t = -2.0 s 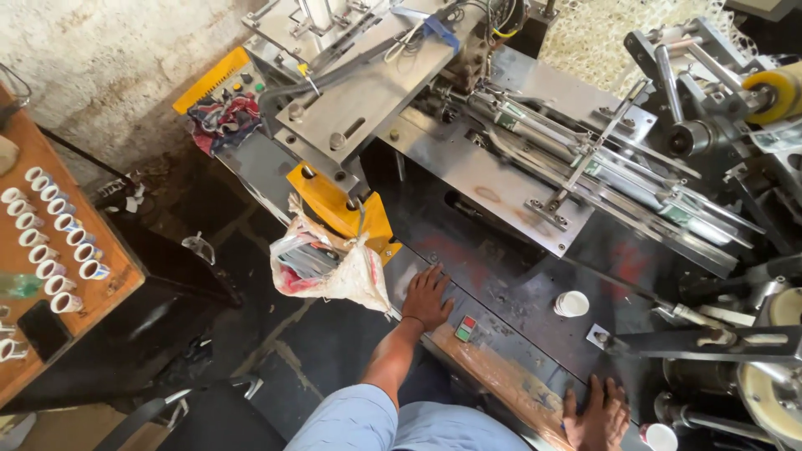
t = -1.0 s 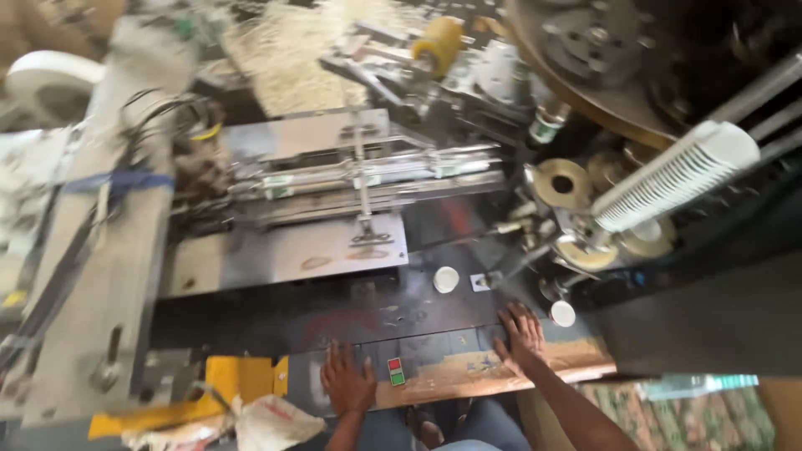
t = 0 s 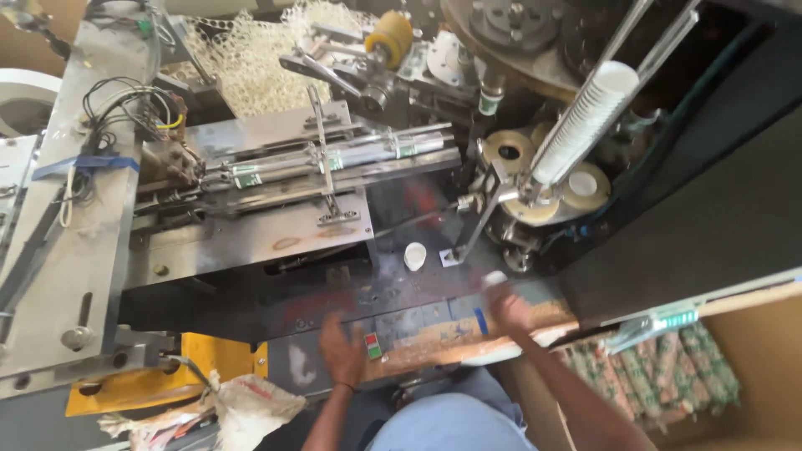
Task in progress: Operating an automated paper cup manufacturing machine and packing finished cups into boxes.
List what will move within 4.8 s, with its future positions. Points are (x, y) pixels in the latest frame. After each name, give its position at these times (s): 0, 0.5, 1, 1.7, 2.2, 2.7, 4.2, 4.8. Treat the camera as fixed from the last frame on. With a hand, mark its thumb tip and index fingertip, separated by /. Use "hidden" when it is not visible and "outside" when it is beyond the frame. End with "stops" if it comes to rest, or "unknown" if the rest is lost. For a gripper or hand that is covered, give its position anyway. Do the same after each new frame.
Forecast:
red printed paper cup: (494, 282) (394, 351) (342, 331) (343, 328) (421, 325) (437, 353) hidden hidden
long stack of paper cups: (584, 123) (584, 123) (584, 123) (645, 36) (553, 142) (498, 273) (455, 264) (446, 320)
left hand: (359, 324)/(339, 311) (394, 332)/(398, 342) (326, 319)/(338, 321) (331, 315)/(340, 316) (402, 309)/(433, 291) (435, 317)/(465, 327) (438, 328)/(412, 294) (419, 334)/(422, 311)
right hand: (492, 297)/(502, 304) (462, 309)/(462, 294) (467, 326)/(477, 294) (668, 56)/(634, 44) (494, 257)/(495, 169) (470, 335)/(464, 276) (436, 304)/(432, 274) (486, 325)/(490, 299)

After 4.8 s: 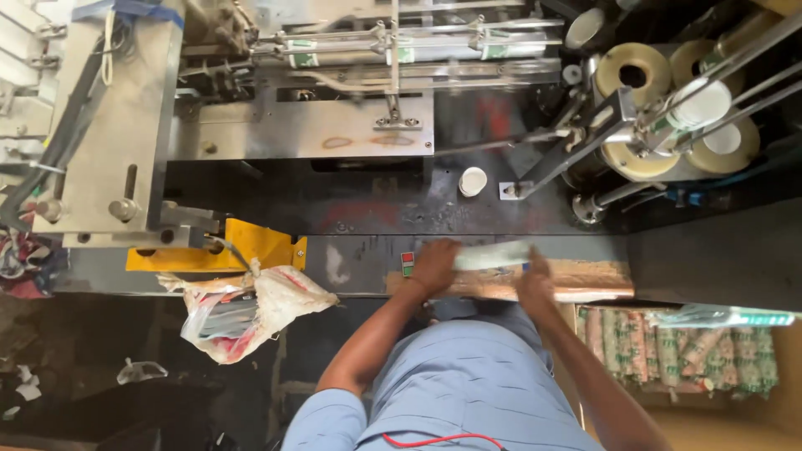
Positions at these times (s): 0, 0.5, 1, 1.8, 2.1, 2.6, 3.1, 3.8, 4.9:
long stack of paper cups: (482, 258) (471, 263) (469, 263) (476, 264) (462, 265) (463, 268) (465, 267) (464, 268) (482, 259)
short stack of paper cups: (699, 105) (699, 105) (722, 71) (537, 261) (522, 263) (557, 256) (577, 244) stops
left hand: (452, 267)/(460, 245) (524, 281)/(531, 246) (513, 280)/(524, 249) (504, 280)/(508, 249) (511, 278)/(511, 246) (530, 281)/(528, 251) (530, 282)/(532, 251) (531, 287)/(536, 255) (738, 367)/(745, 364)
right hand: (524, 272)/(536, 247) (538, 267)/(543, 239) (682, 105)/(765, 30) (535, 264)/(532, 267) (534, 262)/(523, 267) (555, 264)/(551, 263) (548, 267)/(547, 259) (532, 281)/(527, 272) (740, 376)/(750, 376)

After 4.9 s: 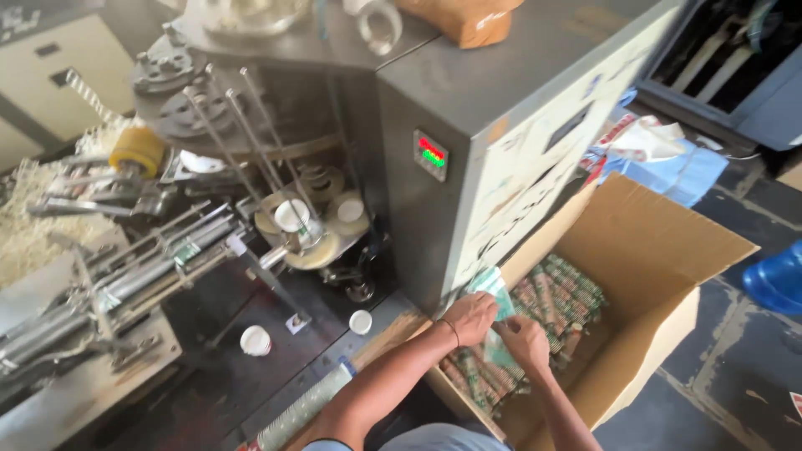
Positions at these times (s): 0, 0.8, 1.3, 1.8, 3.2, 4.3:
long stack of paper cups: (301, 411) (301, 411) (301, 411) (301, 411) (260, 387) (317, 439)
clear plastic sleeve with green print: (496, 313) (486, 342) (401, 357) (370, 360) (267, 402) outside
left hand: (487, 322)/(491, 316) (473, 361)/(474, 329) (368, 362)/(377, 356) (345, 377)/(347, 376) (269, 381)/(241, 366) (296, 380)/(301, 374)
right hand: (496, 325)/(506, 319) (458, 387)/(471, 368) (386, 367)/(393, 373) (359, 432)/(356, 431) (283, 382)/(257, 366) (317, 371)/(322, 377)

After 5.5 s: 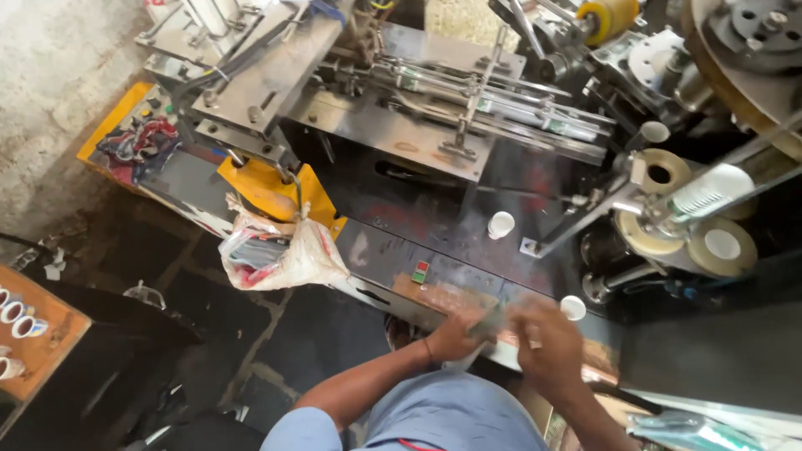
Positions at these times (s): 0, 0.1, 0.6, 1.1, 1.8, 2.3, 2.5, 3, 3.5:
long stack of paper cups: (474, 341) (469, 353) (518, 362) (561, 417) (594, 393) outside outside hidden hidden
clear plastic sleeve with green print: (480, 333) (481, 341) (518, 362) (559, 411) (588, 390) outside outside hidden hidden
left hand: (489, 343)/(492, 332) (498, 338)/(495, 345) (519, 350)/(519, 335) (541, 353)/(555, 348) (542, 374)/(545, 372) (555, 389)/(569, 359) (522, 354)/(526, 330) (475, 340)/(472, 322) (399, 281)/(397, 268)
right hand: (509, 335)/(507, 328) (533, 333)/(540, 330) (541, 398)/(539, 397) (564, 370)/(556, 360) (559, 382)/(567, 386) outside outside (509, 289)/(524, 269) (490, 227)/(506, 208)

